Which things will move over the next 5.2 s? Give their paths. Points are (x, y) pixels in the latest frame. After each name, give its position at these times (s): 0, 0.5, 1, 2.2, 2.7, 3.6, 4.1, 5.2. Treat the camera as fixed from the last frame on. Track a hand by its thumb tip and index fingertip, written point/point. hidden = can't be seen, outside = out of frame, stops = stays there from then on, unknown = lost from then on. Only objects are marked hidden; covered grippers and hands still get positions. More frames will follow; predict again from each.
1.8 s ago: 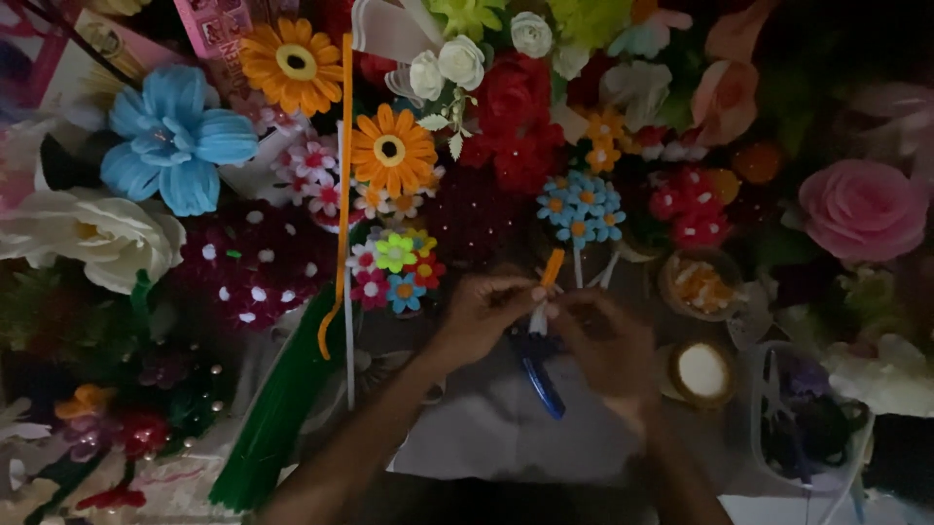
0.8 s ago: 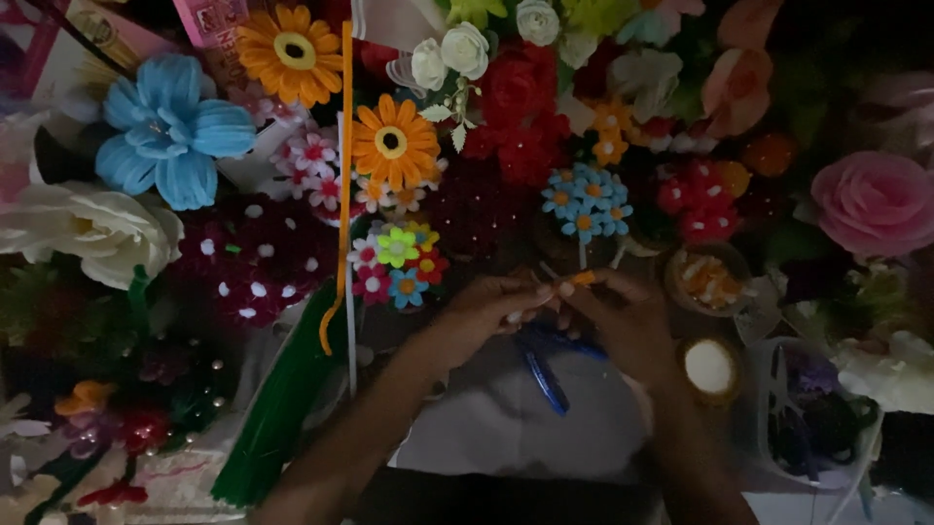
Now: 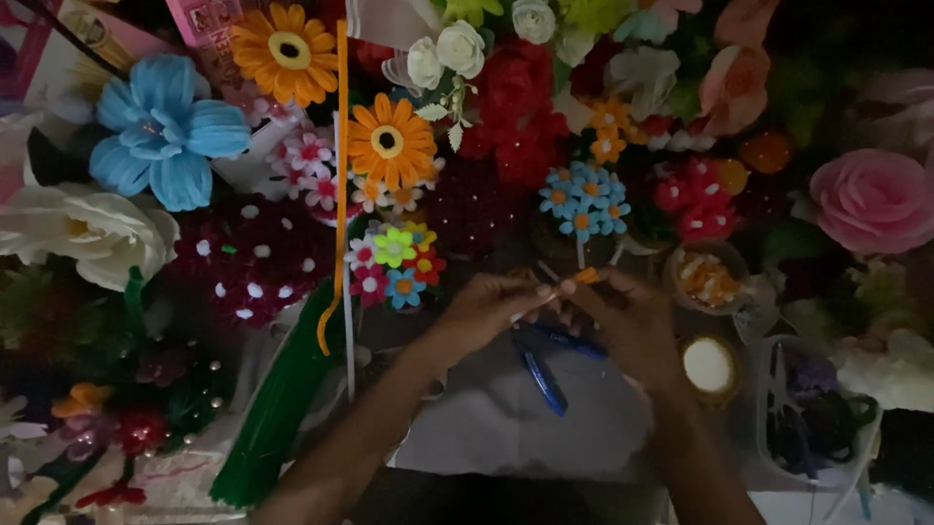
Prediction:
orange and white pipe cleaner bundle: (563, 289) (549, 300) (547, 299) (548, 292) (553, 297) (557, 300) (559, 298) (554, 285)
left hand: (552, 288)/(549, 310) (545, 291)/(528, 315) (546, 294)/(544, 312) (546, 297)/(546, 308) (553, 296)/(553, 311) (551, 302)/(552, 313) (555, 302)/(557, 308) (551, 294)/(552, 288)
right hand: (563, 283)/(571, 291) (556, 313)/(552, 283) (565, 298)/(555, 298) (561, 304)/(559, 286) (572, 307)/(561, 302) (562, 307)/(560, 304) (564, 306)/(562, 296) (576, 282)/(570, 284)

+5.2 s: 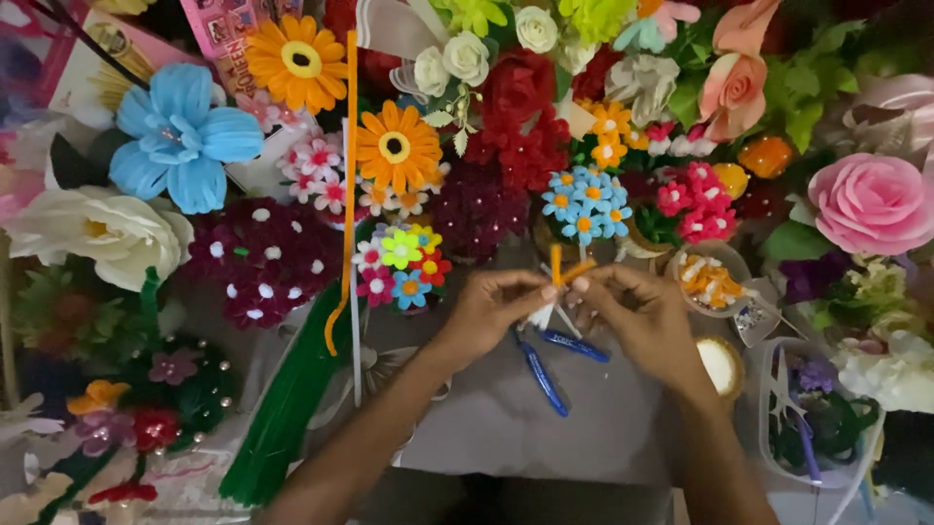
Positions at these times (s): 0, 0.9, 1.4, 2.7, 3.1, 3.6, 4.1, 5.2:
left hand: (553, 296)/(554, 290) (553, 293)/(550, 281) (556, 295)/(547, 282) (551, 299)/(548, 284) (550, 303)/(548, 287) (546, 306)/(535, 296) (554, 294)/(549, 270) (563, 309)/(564, 289)
right hand: (578, 284)/(571, 286) (552, 310)/(552, 291) (545, 310)/(555, 298) (546, 307)/(549, 307) (546, 318)/(549, 310) (537, 316)/(546, 311) (549, 313)/(554, 299) (569, 302)/(568, 299)

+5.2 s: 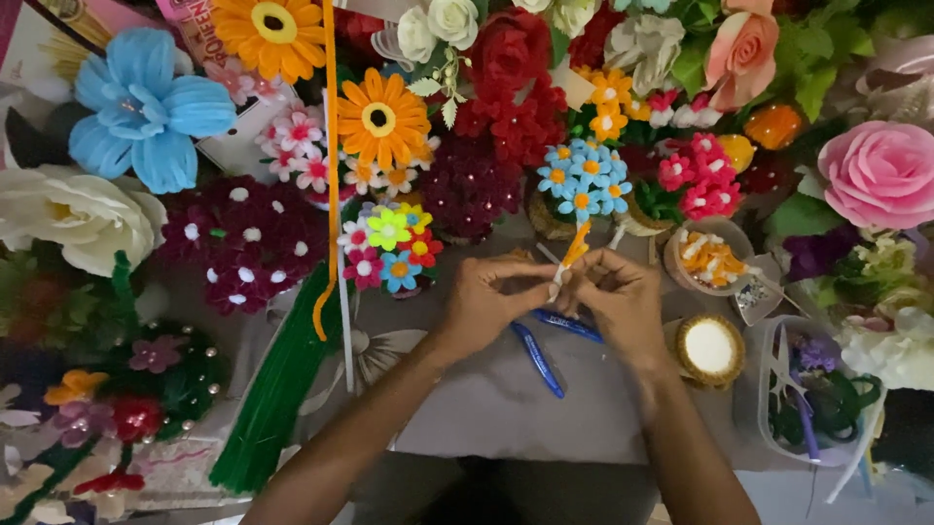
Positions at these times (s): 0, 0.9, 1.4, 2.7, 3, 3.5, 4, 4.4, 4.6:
orange and white pipe cleaner bundle: (562, 268) (559, 266) (561, 266) (553, 269) (550, 268) (548, 259) (552, 266) (539, 264) (542, 265)
left hand: (560, 288)/(561, 268) (558, 280)/(550, 268) (555, 288)/(555, 280) (554, 274)/(551, 266) (549, 273)/(553, 262) (547, 266)/(549, 262) (553, 282)/(551, 269) (546, 280)/(541, 275) (547, 280)/(542, 276)
right hand: (566, 281)/(565, 277) (555, 273)/(560, 273) (561, 270)/(566, 272) (559, 285)/(554, 278) (562, 279)/(559, 274) (545, 288)/(552, 275) (559, 296)/(557, 288) (548, 296)/(549, 285) (546, 294)/(547, 287)

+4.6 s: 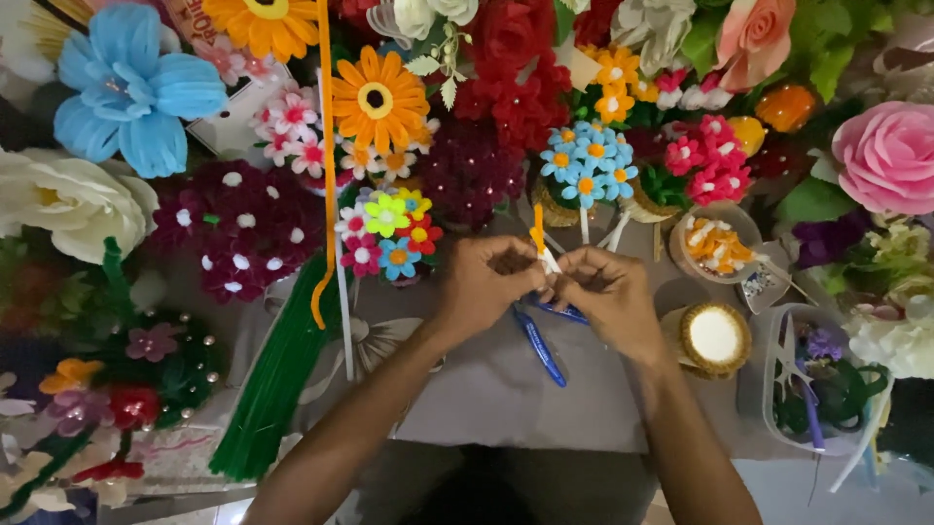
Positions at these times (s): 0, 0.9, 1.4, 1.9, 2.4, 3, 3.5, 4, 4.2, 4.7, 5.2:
left hand: (549, 269)/(544, 265) (546, 276)/(538, 274) (546, 268)/(543, 257) (554, 255)/(552, 240) (559, 272)/(564, 260) (554, 265)/(556, 250) (556, 259)/(553, 242) (550, 256)/(554, 248) (552, 258)/(556, 256) (551, 271)/(551, 274) (553, 266)/(552, 269)
right hand: (548, 283)/(549, 276) (550, 288)/(551, 279) (545, 279)/(541, 281) (542, 281)/(535, 281) (561, 256)/(568, 245) (577, 261)/(577, 256) (556, 274)/(560, 264) (547, 275)/(553, 262) (566, 260)/(570, 248) (571, 263)/(571, 272) (553, 263)/(554, 247)

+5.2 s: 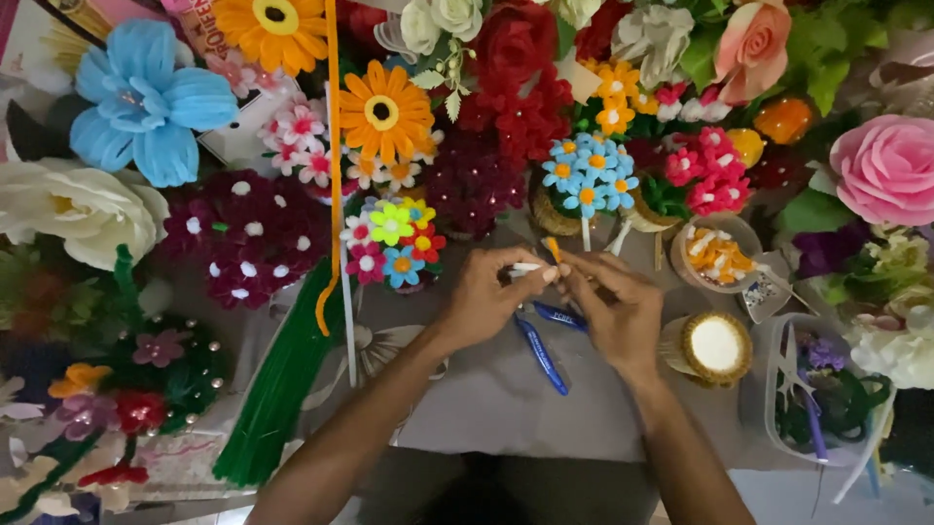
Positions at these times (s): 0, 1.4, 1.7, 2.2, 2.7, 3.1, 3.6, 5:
orange and white pipe cleaner bundle: (547, 267) (548, 250) (550, 251) (553, 311) (546, 310) (548, 267) (547, 271) (551, 276)
left hand: (556, 274)/(555, 277) (558, 265)/(555, 256) (557, 266)/(555, 254) (549, 331)/(549, 331) (538, 316)/(541, 315) (545, 259)/(548, 261) (548, 270)/(546, 272) (545, 276)/(544, 285)
right hand: (556, 271)/(557, 255) (550, 284)/(552, 271) (552, 282)/(552, 272) (553, 332)/(537, 296) (553, 328)/(540, 307) (553, 274)/(548, 263) (557, 277)/(550, 271) (558, 279)/(549, 270)

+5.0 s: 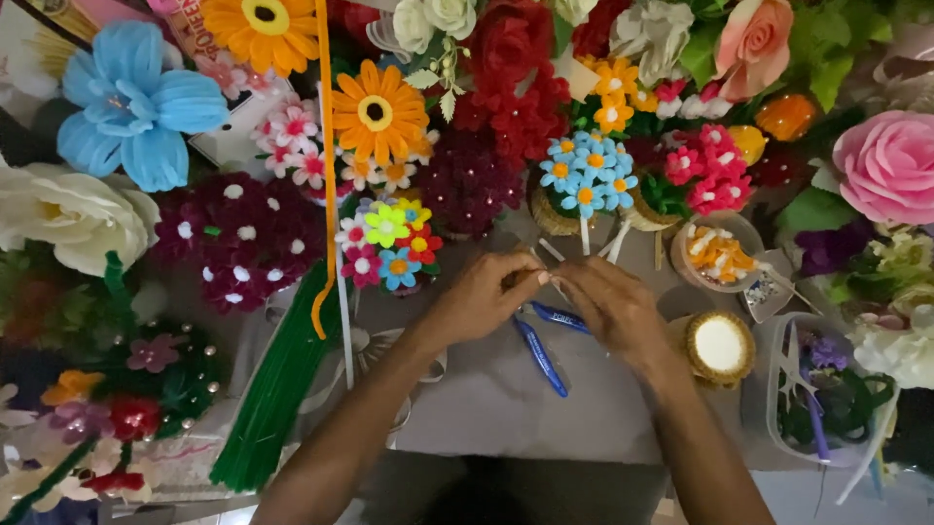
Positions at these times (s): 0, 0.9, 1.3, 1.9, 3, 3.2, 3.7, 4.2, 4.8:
orange and white pipe cleaner bundle: (549, 277) (549, 254) (553, 253) (549, 254) (560, 275) (556, 263) (558, 252) stops
left hand: (543, 277)/(542, 287) (542, 259)/(541, 271) (545, 257)/(544, 268) (540, 257)/(542, 269) (562, 272)/(560, 290) (547, 262)/(549, 275) (545, 253)/(543, 271) (544, 258)/(547, 274) (548, 259)/(551, 253)
right hand: (557, 280)/(547, 271) (561, 260)/(559, 249) (558, 264)/(558, 253) (550, 278)/(557, 272) (558, 276)/(550, 276) (552, 266)/(548, 270) (557, 259)/(555, 263) (555, 258)/(556, 263) (568, 260)/(561, 264)

